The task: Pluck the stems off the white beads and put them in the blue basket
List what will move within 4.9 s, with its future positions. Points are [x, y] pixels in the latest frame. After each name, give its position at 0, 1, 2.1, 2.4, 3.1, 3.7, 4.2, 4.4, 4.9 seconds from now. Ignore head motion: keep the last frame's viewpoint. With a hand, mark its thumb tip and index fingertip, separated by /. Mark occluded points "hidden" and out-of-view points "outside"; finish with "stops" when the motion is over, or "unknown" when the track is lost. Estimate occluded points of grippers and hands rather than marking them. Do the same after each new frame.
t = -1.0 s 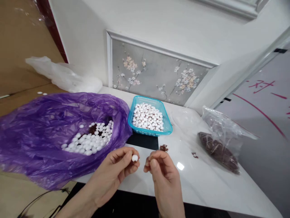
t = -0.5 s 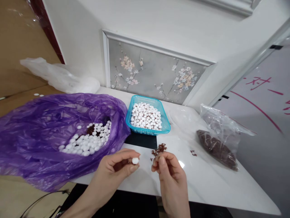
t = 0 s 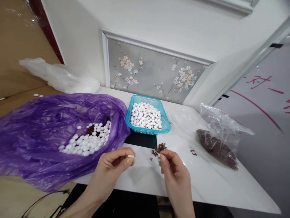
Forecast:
white bead: hidden hidden [130, 159] [134, 157] [134, 158] [135, 160] [133, 157] [133, 157] [138, 140]
left hand: [134, 159]/[135, 157] [142, 127]/[140, 110] [129, 160]/[131, 156] [134, 155]/[135, 153] [134, 157]/[134, 157] [135, 158]/[135, 159] [135, 159]/[136, 156] [136, 160]/[136, 155] [142, 141]/[143, 133]
right hand: [162, 157]/[159, 156] [156, 162]/[155, 160] [143, 167]/[142, 166] [143, 163]/[142, 163] [139, 162]/[137, 166] [142, 159]/[144, 154] [167, 158]/[166, 154] [163, 159]/[161, 156] [164, 160]/[160, 161]

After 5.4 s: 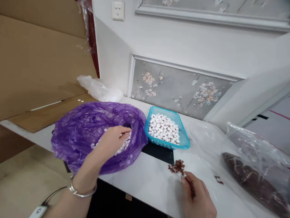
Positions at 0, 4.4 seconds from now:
left hand: [130, 134]/[135, 131] [109, 129]/[112, 131]
right hand: [187, 178]/[185, 174] [152, 176]/[149, 179]

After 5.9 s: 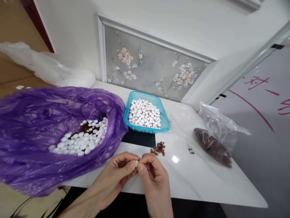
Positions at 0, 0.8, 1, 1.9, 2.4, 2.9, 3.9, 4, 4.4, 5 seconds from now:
white bead: [137, 163] [137, 152] [147, 124] hidden hidden hidden hidden hidden hidden hidden
white bead: hidden hidden hidden hidden [111, 151] [132, 158] [134, 161] [134, 162] [135, 158] [136, 141]
left hand: [137, 162]/[137, 161] [139, 154]/[139, 149] [145, 125]/[146, 121] unknown
right hand: [140, 162]/[140, 167] [172, 156]/[169, 154] [166, 154]/[164, 151] [169, 157]/[168, 155] [147, 163]/[146, 169] [141, 161]/[137, 169] [138, 160]/[139, 162] [138, 160]/[141, 161] [151, 153]/[149, 153] [158, 154]/[153, 152]

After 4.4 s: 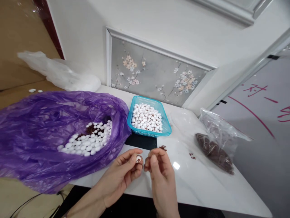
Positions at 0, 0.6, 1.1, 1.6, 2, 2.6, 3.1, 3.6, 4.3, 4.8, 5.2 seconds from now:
white bead: [139, 159] [140, 142] hidden hidden hidden hidden hidden hidden hidden hidden hidden
white bead: hidden hidden hidden hidden [87, 128] [144, 158] [142, 157] [143, 160] [143, 161] [143, 159] [142, 154]
left hand: [139, 156]/[141, 155] [144, 143]/[146, 137] [140, 123]/[143, 113] [78, 138]/[86, 134] [89, 130]/[93, 127] [146, 158]/[147, 157] [143, 155]/[144, 155] [143, 160]/[145, 158] [144, 161]/[144, 159] [145, 159]/[145, 158] [142, 154]/[144, 151]
right hand: [154, 155]/[152, 155] [160, 157]/[156, 154] [158, 157]/[154, 156] [163, 156]/[159, 155] [161, 156]/[160, 156] [161, 159]/[157, 160] [154, 165]/[154, 163] [146, 167]/[146, 169] [144, 164]/[146, 169] [145, 160]/[147, 161] [165, 148]/[163, 140]

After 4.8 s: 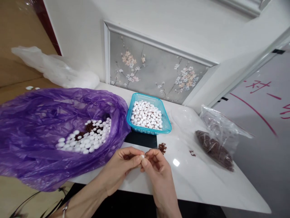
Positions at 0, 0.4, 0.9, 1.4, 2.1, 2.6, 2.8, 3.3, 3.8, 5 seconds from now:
white bead: [142, 157] [141, 152] [145, 140] hidden hidden hidden hidden hidden hidden hidden
white bead: hidden hidden hidden hidden hidden [80, 127] [88, 123] [138, 152] [140, 156] [140, 155]
left hand: [145, 157]/[144, 156] [142, 152]/[143, 149] [145, 137]/[148, 134] [111, 120]/[118, 116] [76, 130]/[83, 128] [79, 127]/[80, 127] [91, 126]/[89, 122] [139, 153]/[141, 153] [141, 156]/[142, 155] [142, 157]/[142, 155]
right hand: [144, 158]/[147, 158] [165, 146]/[163, 138] [158, 157]/[158, 146] [158, 160]/[157, 150] [172, 158]/[168, 151] [156, 154]/[151, 154] [155, 155]/[151, 155] [149, 160]/[147, 164] [145, 157]/[144, 163] [150, 156]/[148, 154]

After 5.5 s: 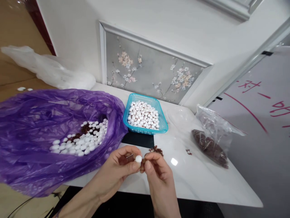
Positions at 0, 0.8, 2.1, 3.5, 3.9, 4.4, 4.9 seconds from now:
white bead: [139, 159] [141, 153] hidden hidden hidden hidden hidden
white bead: [137, 161] [140, 160] [141, 150] [141, 158] [142, 159] [139, 153] [143, 128]
left hand: [142, 164]/[141, 156] [143, 156]/[143, 151] [142, 146]/[144, 146] [141, 157]/[142, 155] [143, 160]/[144, 158] [141, 154]/[142, 151] [143, 130]/[145, 126]
right hand: [148, 161]/[144, 161] [157, 160]/[153, 164] [156, 153]/[155, 153] [141, 162]/[143, 163] [142, 160]/[146, 159] [170, 151]/[167, 151] [166, 148]/[161, 148]

